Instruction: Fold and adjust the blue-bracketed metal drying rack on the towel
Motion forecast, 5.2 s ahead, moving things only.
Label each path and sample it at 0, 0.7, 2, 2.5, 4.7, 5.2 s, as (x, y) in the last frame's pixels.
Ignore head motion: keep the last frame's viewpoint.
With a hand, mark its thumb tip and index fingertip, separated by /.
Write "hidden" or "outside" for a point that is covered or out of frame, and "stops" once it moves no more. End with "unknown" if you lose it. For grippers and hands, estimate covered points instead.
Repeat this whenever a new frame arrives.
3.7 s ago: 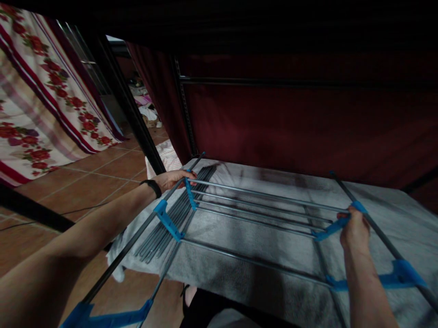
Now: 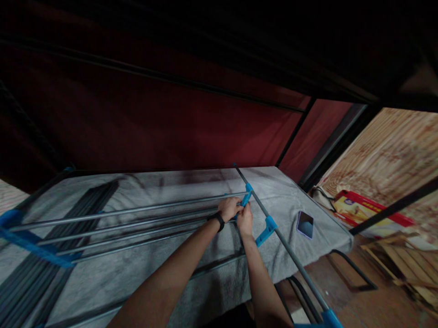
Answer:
metal rack with blue brackets: (174, 234) (174, 233) (177, 234) (175, 234) (157, 247) (160, 244)
left hand: (242, 208)/(242, 205) (242, 206)/(241, 207) (241, 207)/(242, 205) (242, 207)/(240, 207) (30, 196)/(27, 197) (44, 200)/(48, 218)
right hand: (241, 211)/(240, 204) (240, 209)/(240, 205) (240, 210)/(239, 203) (240, 211)/(239, 203) (212, 213)/(209, 202) (189, 209)/(188, 204)

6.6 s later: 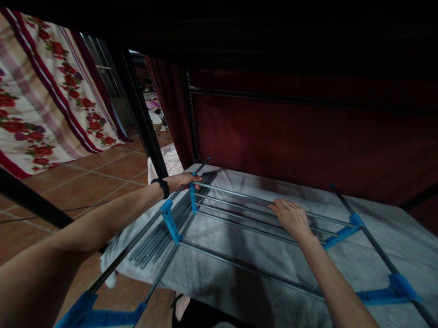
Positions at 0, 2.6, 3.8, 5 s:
metal rack with blue brackets: (246, 230) (255, 228) stops
left hand: (204, 182)/(200, 182) (213, 179)/(211, 172) (261, 200)/(261, 199) (260, 200)/(262, 198)
right hand: (271, 206)/(276, 209) (268, 205)/(270, 207) (365, 208)/(352, 213) (345, 204)/(341, 215)

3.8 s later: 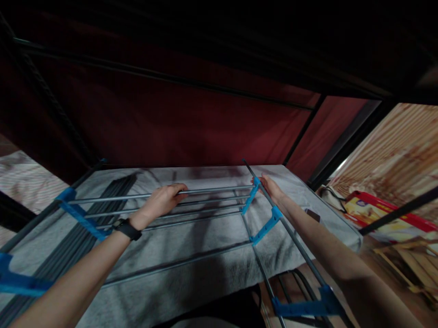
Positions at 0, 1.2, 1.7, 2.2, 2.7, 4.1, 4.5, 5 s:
metal rack with blue brackets: (188, 221) (187, 221) (178, 223) (181, 226) (182, 225) (180, 229) (180, 227) (178, 226)
left hand: (186, 195)/(187, 193) (185, 195)/(190, 191) (186, 196)/(191, 194) (180, 200)/(175, 199) (179, 199)/(172, 200) (165, 202)/(163, 200) (82, 216)/(71, 211) (75, 202)/(79, 199)
right hand: (260, 174)/(255, 180) (250, 175)/(249, 184) (249, 182)/(250, 183) (249, 184)/(250, 184) (250, 184)/(250, 185) (247, 188)/(249, 186) stops

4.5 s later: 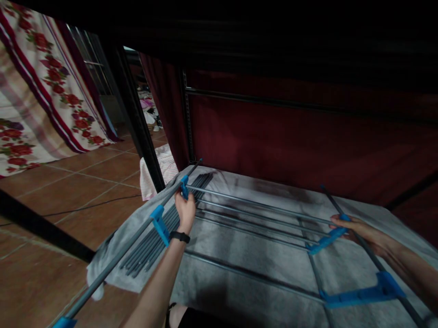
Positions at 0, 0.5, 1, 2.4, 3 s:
left hand: (190, 193)/(186, 188) (190, 183)/(190, 181) (189, 186)/(190, 188) (185, 184)/(189, 187) (183, 186)/(188, 186)

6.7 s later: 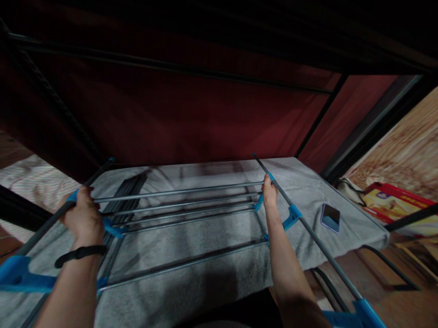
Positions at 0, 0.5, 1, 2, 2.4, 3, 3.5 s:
right hand: (268, 174)/(265, 185) (268, 198)/(269, 193) (255, 206)/(256, 202) unknown

